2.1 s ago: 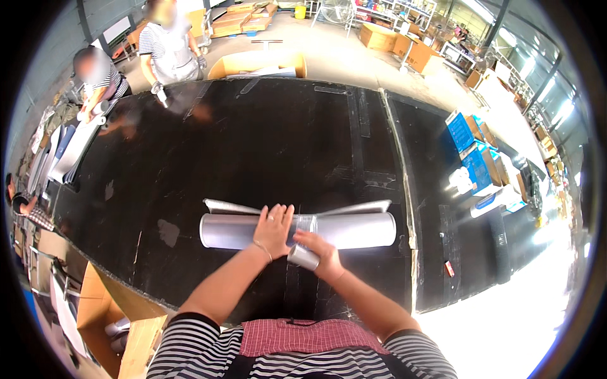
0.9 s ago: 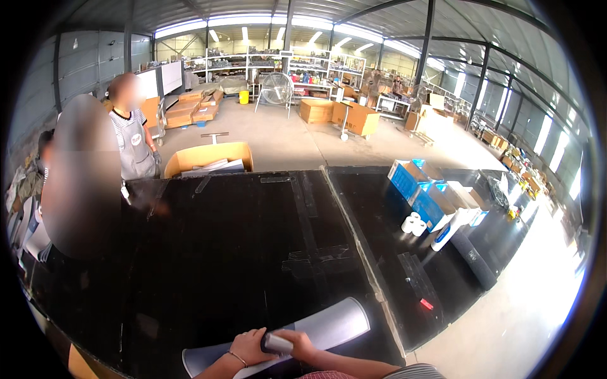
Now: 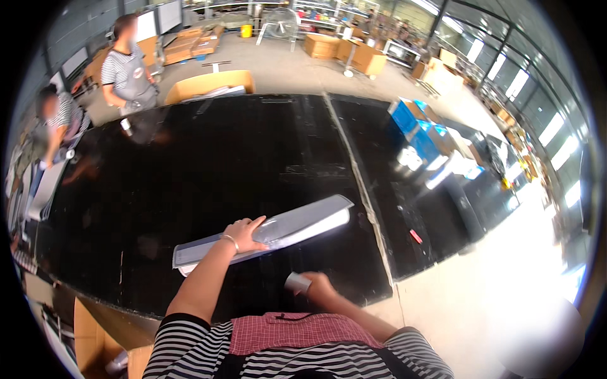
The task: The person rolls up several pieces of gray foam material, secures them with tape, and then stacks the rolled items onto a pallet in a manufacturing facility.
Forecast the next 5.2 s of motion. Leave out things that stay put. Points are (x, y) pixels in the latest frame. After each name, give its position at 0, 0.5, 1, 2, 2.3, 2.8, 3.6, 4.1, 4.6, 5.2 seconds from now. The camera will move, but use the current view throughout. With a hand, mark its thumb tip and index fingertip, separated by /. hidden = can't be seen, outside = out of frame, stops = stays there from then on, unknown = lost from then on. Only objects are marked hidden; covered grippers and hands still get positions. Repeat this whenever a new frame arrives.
rolled gray-blue mat: (266, 235) (267, 236) (268, 248) (241, 203) (193, 197) (190, 216) (157, 151) stops
small roll of clear tape: (298, 282) (390, 245) (387, 246) hidden hidden hidden hidden hidden hidden hidden
left hand: (267, 249)/(263, 219) (233, 280)/(228, 239) (232, 299)/(219, 281) (209, 299)/(184, 275) (177, 265)/(172, 266) (201, 282)/(188, 277) (231, 336)/(231, 331) (251, 368)/(252, 364) outside outside
right hand: (298, 287)/(296, 284) (393, 243)/(387, 248) (391, 251)/(394, 248) (239, 223)/(235, 229) (216, 221)/(213, 226) (216, 276)/(215, 275) (257, 280)/(242, 259) (249, 276)/(235, 255) (258, 265)/(254, 244) (152, 344)/(150, 341)

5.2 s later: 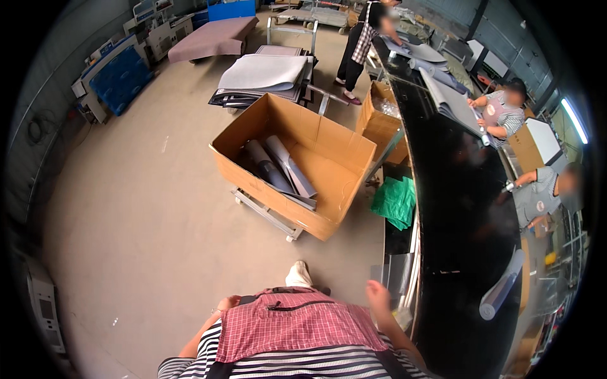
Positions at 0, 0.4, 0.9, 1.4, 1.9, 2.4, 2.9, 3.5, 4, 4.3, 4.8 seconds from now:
left hand: (241, 301)/(241, 297) (227, 279)/(227, 279) (184, 211)/(186, 213) (172, 157)/(173, 159) (152, 143)/(153, 146) (177, 84)/(177, 86) (216, 97)/(214, 99) (202, 116)/(202, 118) (211, 98)/(213, 101) (207, 84)/(208, 87) (210, 87)/(209, 90)
right hand: (371, 288)/(371, 283) (341, 238)/(341, 237) (321, 245)/(320, 248) (255, 180)/(256, 184) (238, 123)/(238, 124) (233, 125)/(235, 130) (186, 164)/(185, 167) (180, 178)/(177, 179) (233, 121)/(234, 123) (269, 98)/(269, 101) (287, 76)/(288, 81)

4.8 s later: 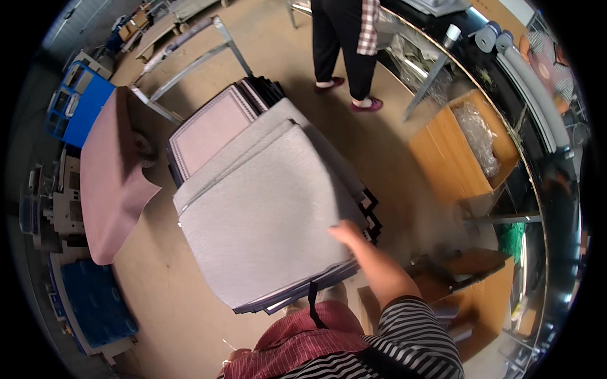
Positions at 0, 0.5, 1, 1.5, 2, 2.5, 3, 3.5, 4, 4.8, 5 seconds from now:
thick bunch of folded gray mats: (266, 218) (273, 214) (265, 181) (275, 186) (275, 189) (265, 251) (300, 332) outside hidden hidden hidden
left hand: (248, 348)/(250, 348) (260, 323)/(261, 320) (282, 330)/(281, 327) (271, 333)/(269, 333) (279, 325)/(279, 323) (230, 316)/(250, 297) (221, 326)/(225, 320) outside unknown
right hand: (328, 230)/(336, 232) (349, 211)/(358, 204) (307, 179)/(317, 182) (344, 177)/(351, 183) (352, 176)/(355, 181) (337, 307)/(341, 290) outside unknown

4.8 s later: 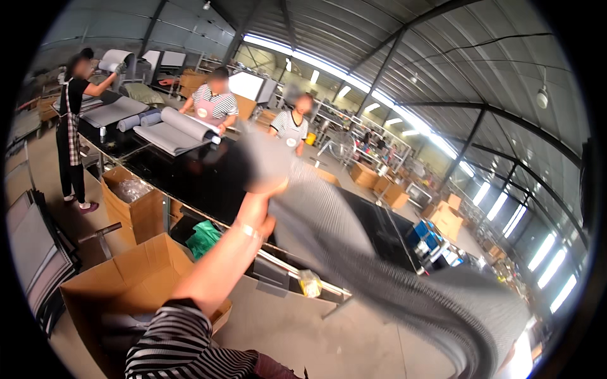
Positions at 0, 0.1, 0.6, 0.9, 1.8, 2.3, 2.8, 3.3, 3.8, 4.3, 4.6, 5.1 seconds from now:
thick bunch of folded gray mats: (370, 261) (389, 205) (275, 187) stops
folded gray mat set: (33, 248) (33, 248) (33, 248) (33, 248) (33, 248) (33, 248) (33, 248) (29, 259) (33, 271) (36, 270) (31, 266) hidden
left hand: (281, 181)/(284, 173) (285, 124)/(284, 126) (197, 301)/(189, 295) outside unknown
right hand: (516, 354)/(517, 343) (487, 299)/(492, 288) (253, 232)/(252, 233) (218, 296)/(218, 298) (177, 364)/(180, 365) (62, 323)/(65, 326) (55, 321)/(58, 324) (48, 317)/(54, 321) (51, 317)/(57, 321) (51, 324)/(55, 328) unknown

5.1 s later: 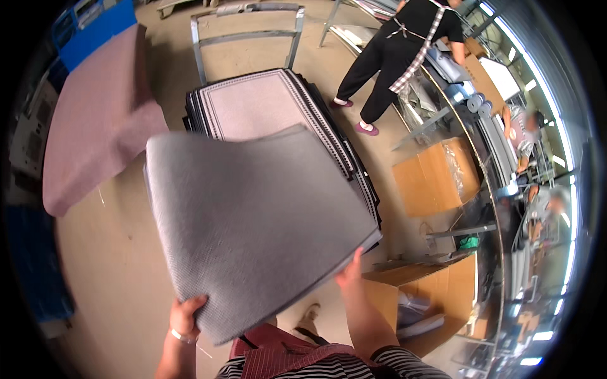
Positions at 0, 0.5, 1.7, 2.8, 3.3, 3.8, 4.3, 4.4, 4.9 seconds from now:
folded gray mat set: (261, 227) (291, 261) outside outside outside (524, 351) (503, 318) (501, 321) (500, 323)
folded gray mat set: (261, 232) (295, 270) hidden hidden outside (521, 351) (502, 332) stops
left hand: (205, 297)/(206, 281) (187, 338)/(188, 326) outside outside outside unknown
right hand: (354, 251)/(335, 248) (349, 289)/(347, 281) outside outside unknown

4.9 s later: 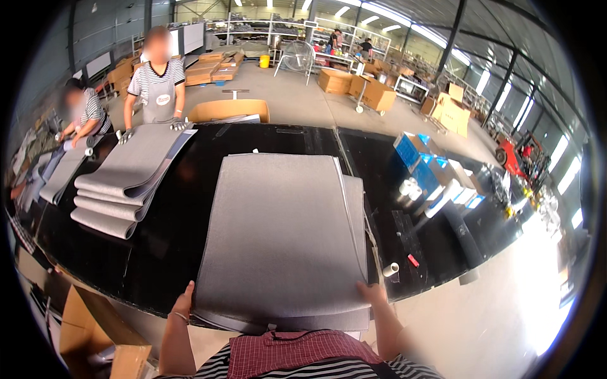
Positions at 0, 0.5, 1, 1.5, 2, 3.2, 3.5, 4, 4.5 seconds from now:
folded gray mat set: (280, 237) (281, 215) (274, 218) (234, 247) (229, 248) (231, 241) (217, 248) (219, 222) (166, 53)
left hand: (194, 285)/(199, 292) (189, 237)/(187, 244) (228, 296)/(237, 302) (145, 295)/(151, 294) (178, 329)/(152, 318) (160, 310)/(152, 310) (162, 306)/(155, 316) (181, 291)/(178, 286) (253, 190)/(258, 191)
right hand: (358, 284)/(370, 288) (350, 258)/(356, 267) (344, 270)/(345, 280) (318, 297)/(314, 298) (323, 244)/(334, 241) (320, 232)/(329, 230) (313, 227)/(324, 229) (307, 173)/(318, 170) (334, 75)/(335, 43)

